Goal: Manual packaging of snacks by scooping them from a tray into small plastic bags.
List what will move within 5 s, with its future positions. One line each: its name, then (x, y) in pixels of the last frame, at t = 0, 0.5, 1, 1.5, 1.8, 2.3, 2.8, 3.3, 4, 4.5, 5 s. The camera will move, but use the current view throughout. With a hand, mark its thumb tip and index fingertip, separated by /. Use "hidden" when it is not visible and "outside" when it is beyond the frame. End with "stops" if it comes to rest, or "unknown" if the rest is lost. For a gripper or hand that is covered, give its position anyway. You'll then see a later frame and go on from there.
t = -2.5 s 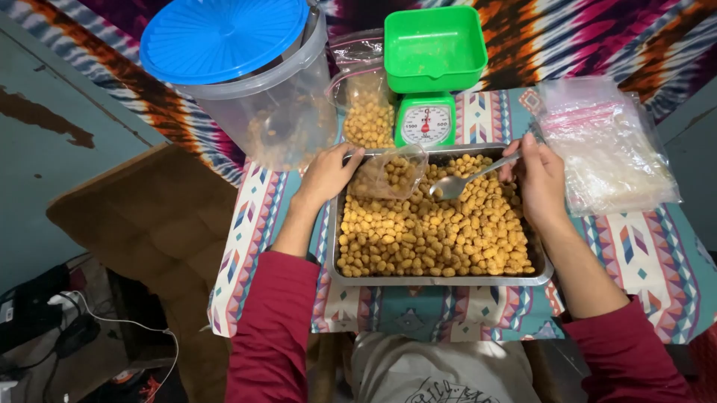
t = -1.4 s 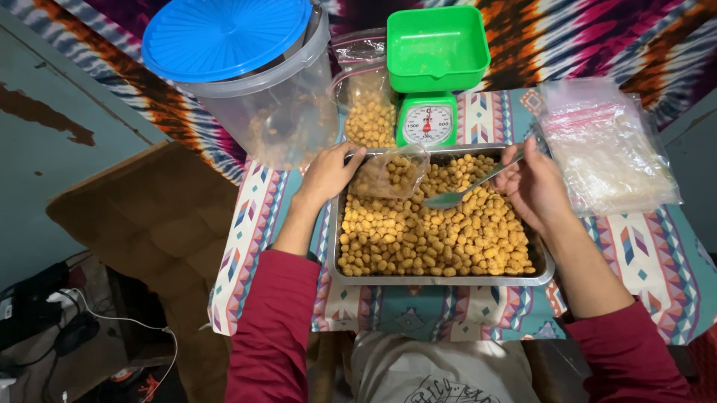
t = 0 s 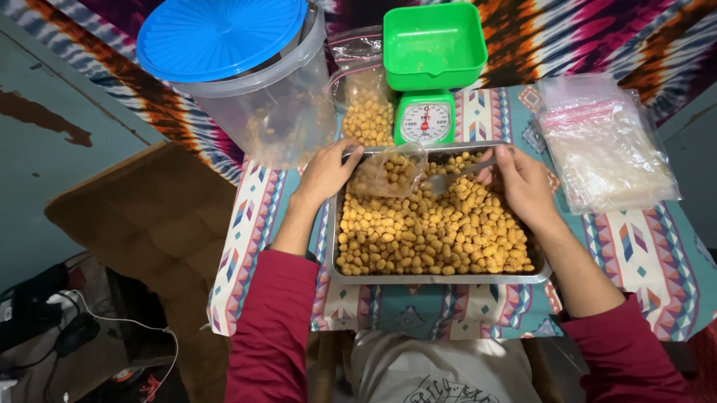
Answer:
metal spoon: (459, 174) (466, 169) (466, 168) (472, 178) (472, 192) (472, 175) (461, 177) (466, 177) stops
right hand: (497, 146)/(478, 162) (526, 134)/(499, 151) (529, 134)/(502, 149) (537, 133)/(507, 150) (529, 140)/(503, 159) (543, 131)/(512, 149) (505, 147)/(481, 166) (519, 137)/(493, 155) (529, 134)/(503, 152) stops

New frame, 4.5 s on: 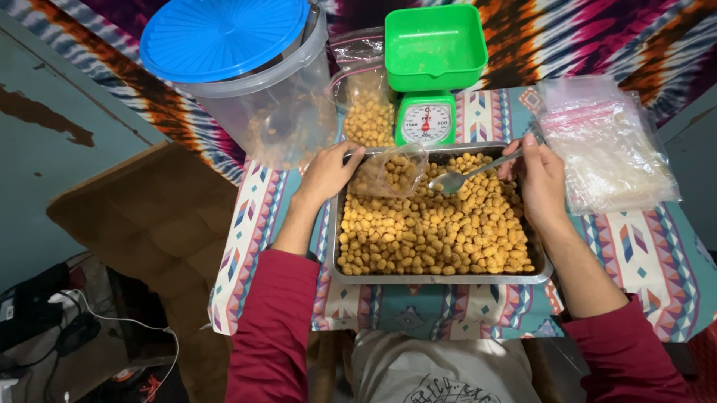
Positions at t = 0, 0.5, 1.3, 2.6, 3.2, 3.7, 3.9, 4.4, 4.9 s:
metal spoon: (469, 175) (471, 176) (472, 175) (472, 177) (473, 179) (467, 182) (474, 186) (460, 172) (457, 184)
right hand: (532, 135)/(505, 153) (533, 135)/(505, 152) (534, 135)/(506, 151) (536, 135)/(506, 151) (536, 134)/(507, 152) (535, 139)/(505, 156) (539, 136)/(509, 156) (510, 147)/(484, 162) (497, 148)/(476, 167)

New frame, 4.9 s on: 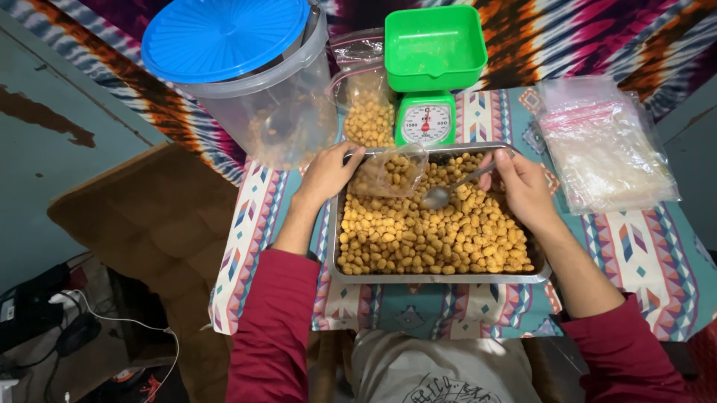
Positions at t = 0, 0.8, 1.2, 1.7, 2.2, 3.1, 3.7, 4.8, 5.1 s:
metal spoon: (457, 184) (471, 177) (469, 192) (470, 173) (454, 173) (468, 174) (468, 178) (449, 177) (455, 182)
right hand: (496, 148)/(476, 167) (536, 133)/(508, 150) (526, 141)/(503, 157) (538, 132)/(509, 148) (490, 150)/(473, 165) (521, 138)/(496, 155) (529, 136)/(504, 154) (495, 148)/(473, 165) (509, 143)/(487, 160)

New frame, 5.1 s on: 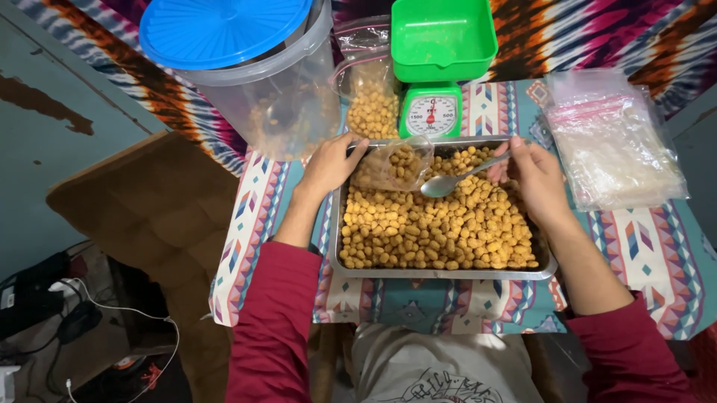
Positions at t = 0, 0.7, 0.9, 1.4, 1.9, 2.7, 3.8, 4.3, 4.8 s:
metal spoon: (460, 177) (454, 183) (458, 180) (473, 136) (461, 149) (447, 166) (445, 162) (475, 123) (386, 198)
small clear zip bag of snacks: (393, 167) (393, 168) (393, 167) (389, 169) (393, 167) (393, 167) (391, 167) (381, 145) (371, 145)
left hand: (369, 140)/(365, 145) (368, 141)/(364, 144) (369, 142)/(364, 143) (366, 141)/(365, 145) (365, 143)/(364, 144) (367, 143)/(364, 144) (364, 135)/(357, 138) (366, 151)/(360, 173) (365, 137)/(356, 151)
right hand: (518, 138)/(495, 154) (502, 145)/(482, 162) (519, 141)/(495, 156) (522, 93)/(499, 118) (505, 105)/(487, 126) (484, 121)/(469, 143) (520, 108)/(491, 130) (556, 99)/(526, 112) (419, 221)/(409, 220)

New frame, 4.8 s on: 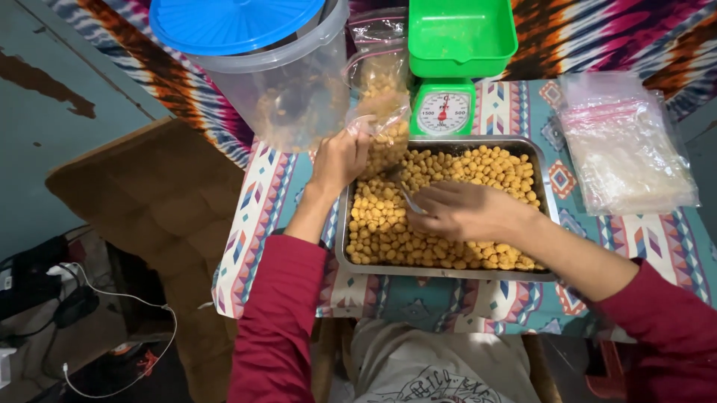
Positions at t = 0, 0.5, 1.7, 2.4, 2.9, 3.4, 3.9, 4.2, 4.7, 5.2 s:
metal spoon: (406, 195) (407, 178) (469, 181) stops
small clear zip bag of snacks: (382, 140) (386, 141) (378, 165) stops
round blue lid: (236, 16) (236, 16) (236, 16) outside (143, 51) (190, 98) (199, 111) (203, 111) (201, 119) (200, 123)
large clear plastic tub: (281, 84) (281, 84) (281, 84) (281, 84) (281, 84) (263, 63) stops
long-handled metal ladle: hidden hidden hidden (301, 29) (312, 37) (259, 74) (260, 82) (262, 85) (255, 79) (259, 50)
left hand: (376, 131)/(366, 145) (387, 137)/(373, 145) (299, 91)/(303, 74) (136, 51)/(128, 44) (151, 46)/(162, 23) (184, 34)/(171, 52) (184, 56)/(194, 63) (189, 60)/(199, 63) (194, 71)/(201, 73) (204, 55)/(190, 68)
right hand: (428, 218)/(419, 218) (437, 213)/(426, 205) (558, 171)/(580, 169) (317, 45)/(326, 20) outside (228, 13)/outside (243, 38)/(226, 24) (238, 51)/(260, 57) (212, 47)/(238, 44) (235, 32)/(248, 12)

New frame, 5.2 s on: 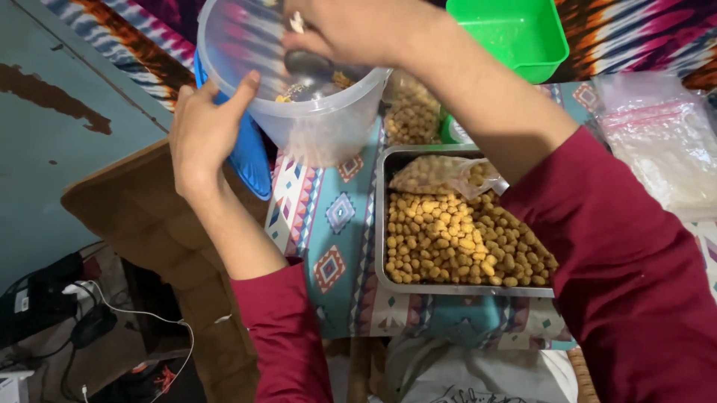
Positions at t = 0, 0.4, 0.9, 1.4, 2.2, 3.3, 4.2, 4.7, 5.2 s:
long-handled metal ladle: (305, 62) (315, 75) (308, 77) (320, 67) hidden (326, 84) (321, 91) (320, 81) (318, 72)
left hand: (253, 69)/(230, 83) (253, 71)/(232, 74) (258, 70)/(236, 73) (255, 72)/(227, 74) (250, 80)/(246, 80) (252, 84)/(251, 83) (253, 82)/(252, 81) (254, 81)/(253, 81) (256, 82)/(255, 86)
right hand: (284, 44)/(295, 22) (301, 77)/(301, 49) (281, 61)/(299, 44) (286, 38)/(296, 19) unknown

